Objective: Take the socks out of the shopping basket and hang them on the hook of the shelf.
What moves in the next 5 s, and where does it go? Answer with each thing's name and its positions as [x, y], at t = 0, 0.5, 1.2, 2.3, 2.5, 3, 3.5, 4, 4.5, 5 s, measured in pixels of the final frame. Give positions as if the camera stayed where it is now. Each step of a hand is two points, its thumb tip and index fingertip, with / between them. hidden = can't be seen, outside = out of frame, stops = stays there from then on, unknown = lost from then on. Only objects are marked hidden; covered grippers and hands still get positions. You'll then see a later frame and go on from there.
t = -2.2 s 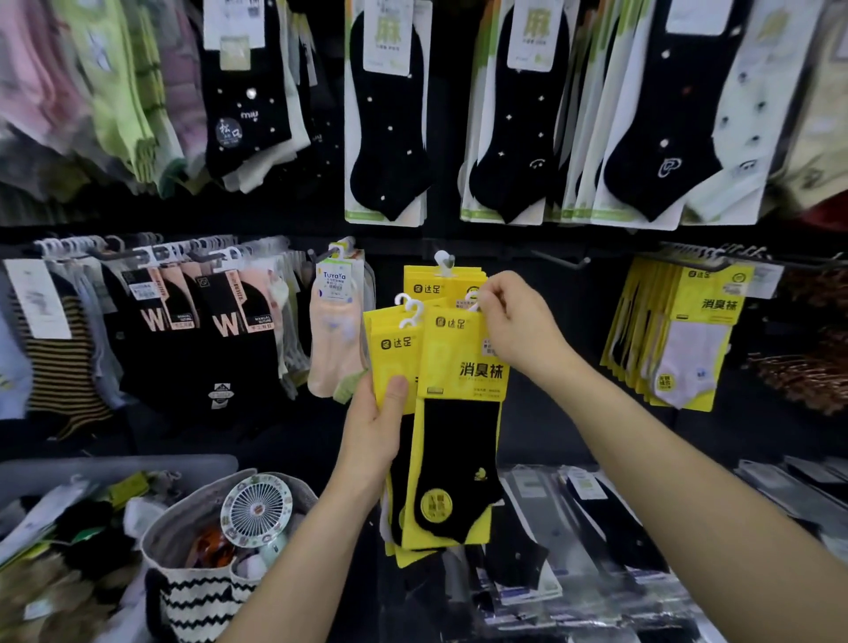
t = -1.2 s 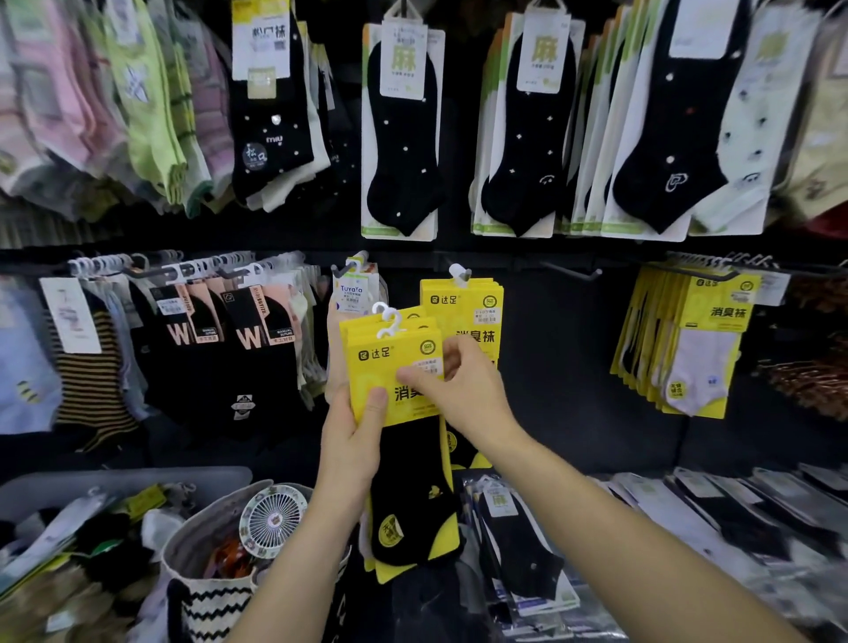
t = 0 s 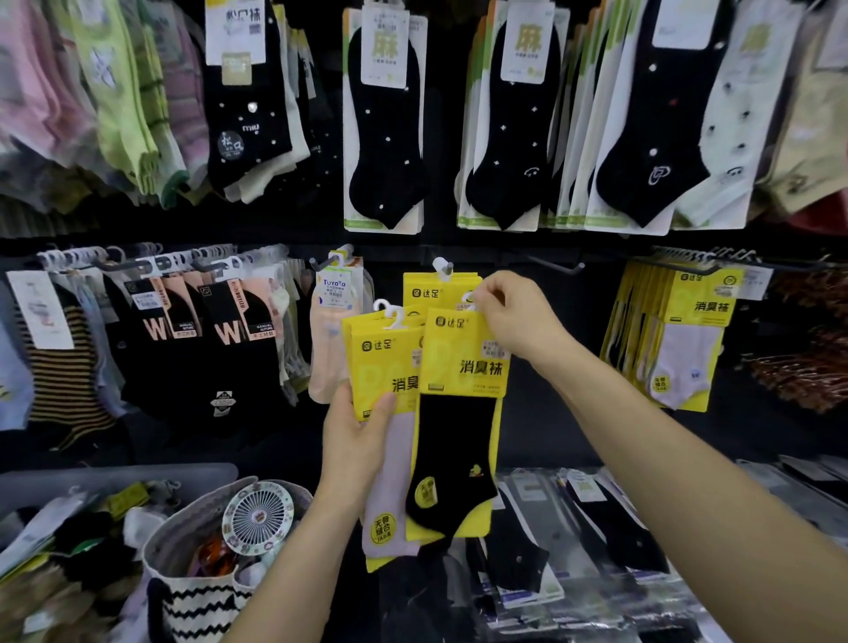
black socks on yellow card: [457, 424] [440, 373] [453, 293] hidden hidden hidden hidden hidden hidden hidden
lilac socks on yellow card: [394, 444] [349, 430] [424, 430] [463, 409] [463, 409] hidden hidden hidden hidden hidden
gray socks on yellow card: hidden [449, 375] [370, 409] [404, 440] [420, 438] [435, 403] [450, 368] [450, 368] [450, 368] hidden
cream socks on yellow card: hidden hidden hidden hidden hidden [347, 429] [388, 436] [437, 443] [470, 374] [451, 376]
left hand: [385, 389]/[380, 367] [336, 378]/[328, 372] [350, 376]/[369, 376] [382, 384]/[381, 394] [391, 384]/[393, 397] [313, 380]/[325, 401] [360, 383]/[372, 404] [420, 388]/[427, 399] [415, 402]/[412, 390] [399, 411]/[393, 391]
right hand: [476, 281]/[472, 296] [458, 257]/[453, 264] [466, 320]/[467, 318] [422, 338]/[434, 337] [444, 338]/[452, 333] [468, 275]/[465, 275] [457, 312]/[471, 308] [455, 327]/[452, 335] [473, 254]/[466, 266] [457, 264]/[452, 267]

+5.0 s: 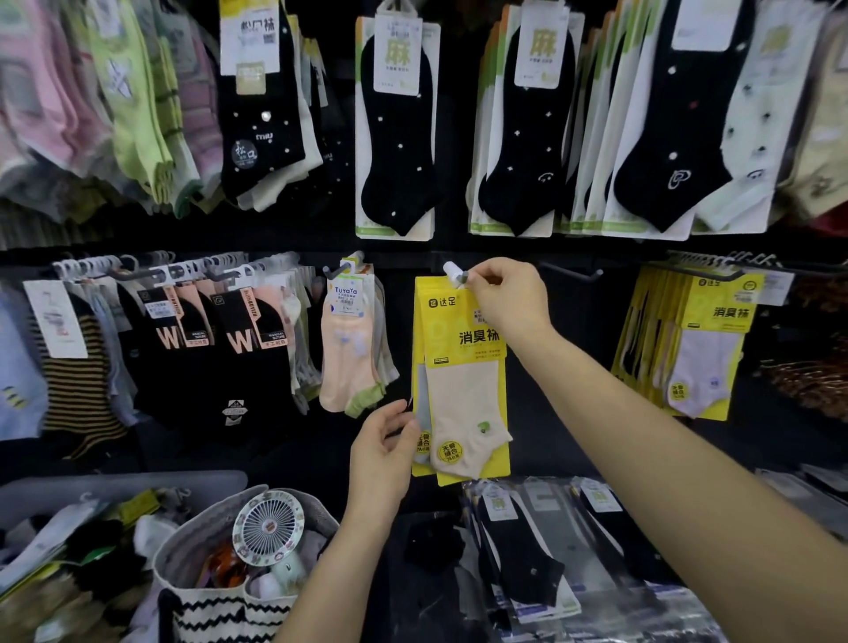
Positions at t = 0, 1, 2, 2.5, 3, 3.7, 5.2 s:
cream socks on yellow card: [464, 384] [462, 390] [454, 377] [446, 363] stops
left hand: [412, 421]/[406, 400] [419, 444]/[419, 434] [444, 444]/[437, 405] [455, 534]/[425, 507] outside outside outside
right hand: [471, 270]/[466, 274] [486, 391]/[484, 395] [465, 421]/[483, 395] outside/[556, 597] outside outside outside

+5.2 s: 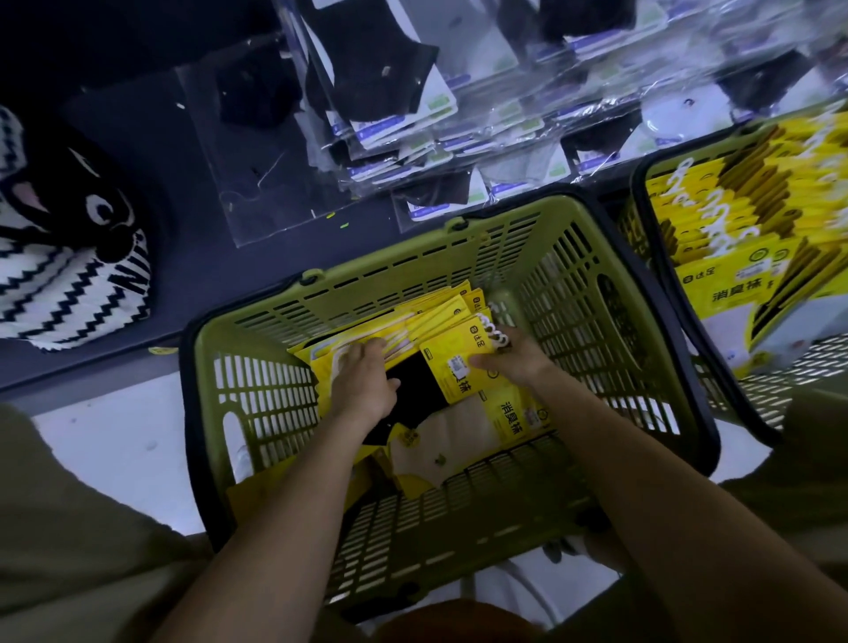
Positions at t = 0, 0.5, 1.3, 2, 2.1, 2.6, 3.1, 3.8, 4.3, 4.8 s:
black socks on yellow card: [417, 387] [417, 399] [403, 409] [342, 384] [338, 372] [104, 198] hidden hidden hidden hidden
left hand: [394, 375]/[381, 335] [412, 391]/[394, 336] [402, 402]/[353, 333] [336, 323]/[288, 258] [324, 308]/[280, 238] outside unknown
right hand: [471, 360]/[477, 339] [471, 375]/[476, 337] [448, 383]/[463, 327] [329, 311]/[346, 256] [317, 286]/[350, 219] outside unknown

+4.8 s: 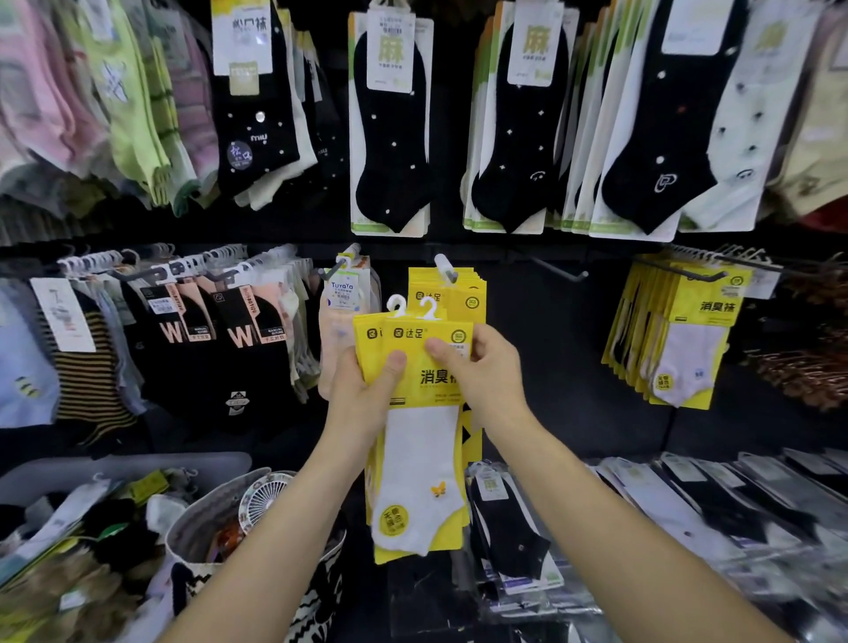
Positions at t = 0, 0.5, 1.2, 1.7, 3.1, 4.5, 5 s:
white socks on yellow card: [421, 435] [460, 394] [465, 380] [465, 380] hidden hidden hidden
white socks on yellow card: hidden [377, 428] [411, 432] [464, 418] [452, 296] hidden hidden
lilac socks on yellow card: hidden hidden hidden [395, 429] [472, 410] [453, 305] hidden
cream socks on yellow card: hidden hidden hidden hidden [394, 427] [433, 434] [461, 390]
left hand: [391, 348]/[397, 341] [351, 352]/[359, 353] [391, 347]/[405, 344] [364, 347]/[384, 352] [359, 352]/[378, 363] [416, 355]/[416, 354] [367, 357]/[382, 361]
right hand: [430, 338]/[446, 337] [483, 303]/[484, 306] [424, 342]/[450, 339] [490, 327]/[491, 329] [489, 323]/[491, 319] [460, 326]/[464, 315] [477, 267]/[468, 275]

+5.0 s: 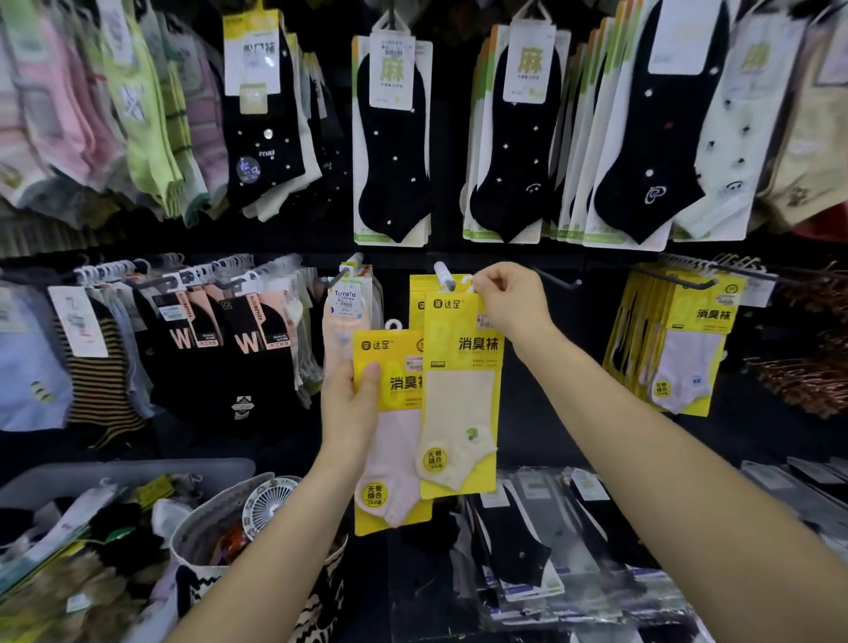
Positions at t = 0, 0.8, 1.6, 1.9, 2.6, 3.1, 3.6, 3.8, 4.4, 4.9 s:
cream socks on yellow card: [460, 395] [449, 318] hidden hidden hidden hidden hidden hidden hidden hidden
pale pink socks on yellow card: [392, 431] [426, 436] [445, 383] [447, 385] [434, 372] stops
left hand: [368, 362]/[382, 366] [418, 359]/[424, 370] [423, 335]/[399, 319] [433, 345]/[427, 308] [428, 530]/[403, 500] outside outside outside outside outside
right hand: [474, 275]/[466, 283] [449, 319]/[445, 326] [465, 311]/[487, 289] [452, 339]/[461, 308] [529, 577]/[538, 537] outside outside outside outside outside

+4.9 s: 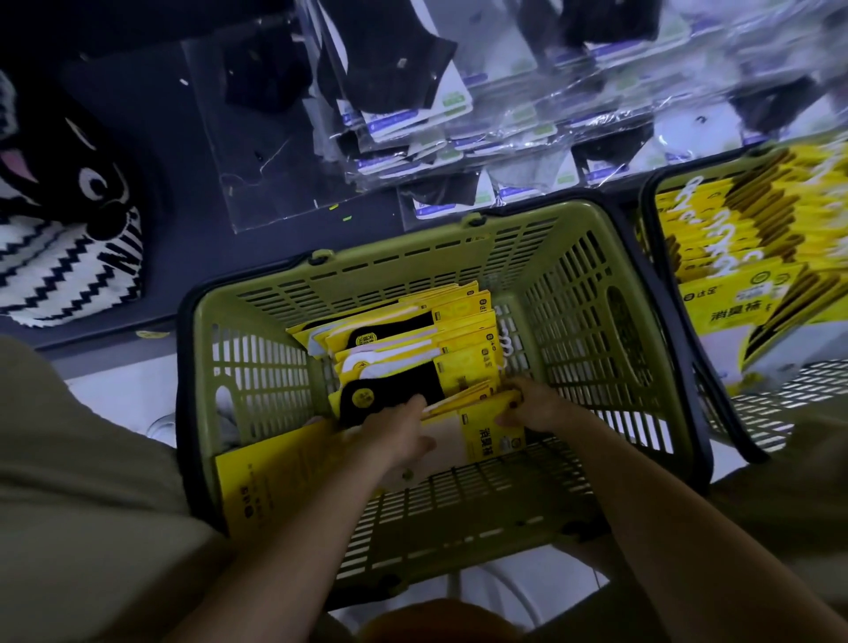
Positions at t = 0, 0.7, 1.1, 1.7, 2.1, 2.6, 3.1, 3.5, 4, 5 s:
cream socks on yellow card: [448, 440] [458, 345] [402, 305] hidden hidden hidden hidden hidden hidden hidden
bunch of yellow sock packs, black pair in front: hidden [416, 293] [278, 196] hidden hidden hidden hidden hidden hidden hidden
left hand: [434, 438]/[424, 405] [447, 346]/[421, 314] [386, 242]/[373, 198] unknown
right hand: [494, 423]/[496, 385] [490, 277]/[499, 284] [437, 164]/[441, 135] unknown

